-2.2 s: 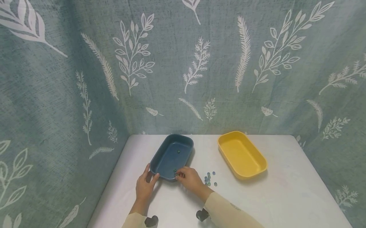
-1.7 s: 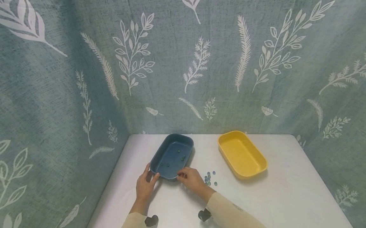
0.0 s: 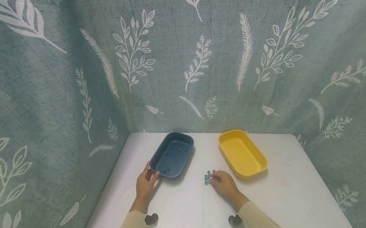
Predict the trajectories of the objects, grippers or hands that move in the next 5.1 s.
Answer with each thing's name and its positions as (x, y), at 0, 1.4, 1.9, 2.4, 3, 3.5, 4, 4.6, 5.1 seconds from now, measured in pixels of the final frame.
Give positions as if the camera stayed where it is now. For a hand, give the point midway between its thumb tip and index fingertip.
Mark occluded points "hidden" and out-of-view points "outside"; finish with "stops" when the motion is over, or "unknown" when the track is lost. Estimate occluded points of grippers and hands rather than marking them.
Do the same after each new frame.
green glass marble: (209, 182) (210, 181) (205, 176) (197, 174) (190, 171) (184, 172) (179, 173) (178, 173) (169, 162)
right hand: (206, 176) (204, 178) (199, 175) (192, 173) (184, 170) (178, 170) (174, 171) stops

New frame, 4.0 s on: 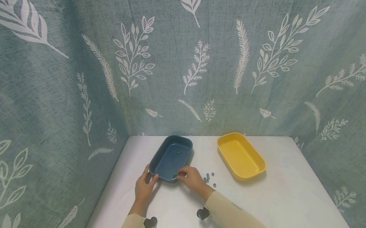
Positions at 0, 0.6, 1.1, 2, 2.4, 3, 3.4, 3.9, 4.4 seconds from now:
green glass marble: (178, 175) (177, 175) (168, 164) hidden hidden hidden hidden hidden hidden
right hand: (173, 173) (171, 175) (172, 175) (199, 172) (204, 172) stops

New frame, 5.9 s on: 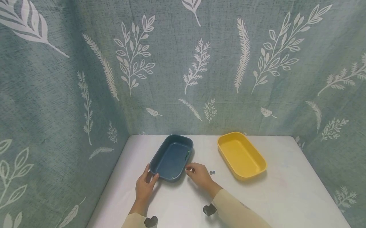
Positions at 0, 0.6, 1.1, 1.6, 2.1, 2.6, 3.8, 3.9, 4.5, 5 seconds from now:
green glass marble: (186, 169) (181, 169) (167, 176) hidden hidden hidden hidden hidden hidden hidden
left hand: (149, 168) (149, 168) (149, 168) (149, 168) (149, 168) (149, 169) (178, 186) (182, 186) (198, 184) (202, 183)
right hand: (181, 169) (176, 168) (176, 169) (184, 170) (203, 166) (220, 167) (256, 167) stops

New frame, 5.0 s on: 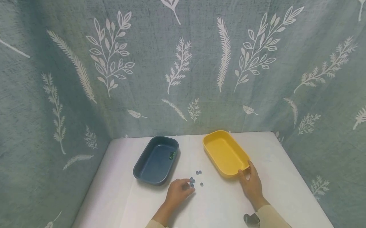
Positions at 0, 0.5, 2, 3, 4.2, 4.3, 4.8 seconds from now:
blue glass marble: (192, 186) (193, 186) (206, 167) (216, 158) (230, 171) stops
left hand: (189, 184) (190, 185) (202, 165) (210, 157) (209, 164) (208, 166) (202, 178)

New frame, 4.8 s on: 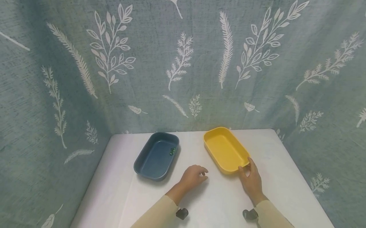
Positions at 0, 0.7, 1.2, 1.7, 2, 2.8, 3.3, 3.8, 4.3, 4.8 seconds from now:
blue glass marble: (202, 180) (202, 180) (202, 180) (206, 175) (210, 169) (219, 164) (223, 162) (227, 166) stops
left hand: (202, 174) (197, 178) (199, 179) (202, 174) (206, 170) (215, 163) (218, 163) (218, 163) (210, 165) (199, 170)

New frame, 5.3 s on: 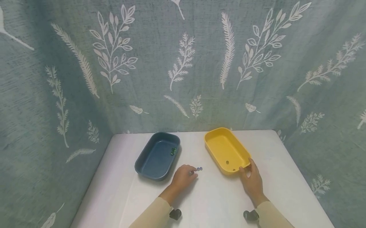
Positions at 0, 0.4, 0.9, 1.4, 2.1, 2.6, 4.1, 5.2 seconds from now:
blue glass marble: hidden hidden (191, 177) (191, 176) (193, 169) (199, 163) (212, 154) (233, 151)
left hand: (192, 172) (190, 174) (188, 177) (188, 177) (189, 169) (194, 162) (209, 154) (209, 154)

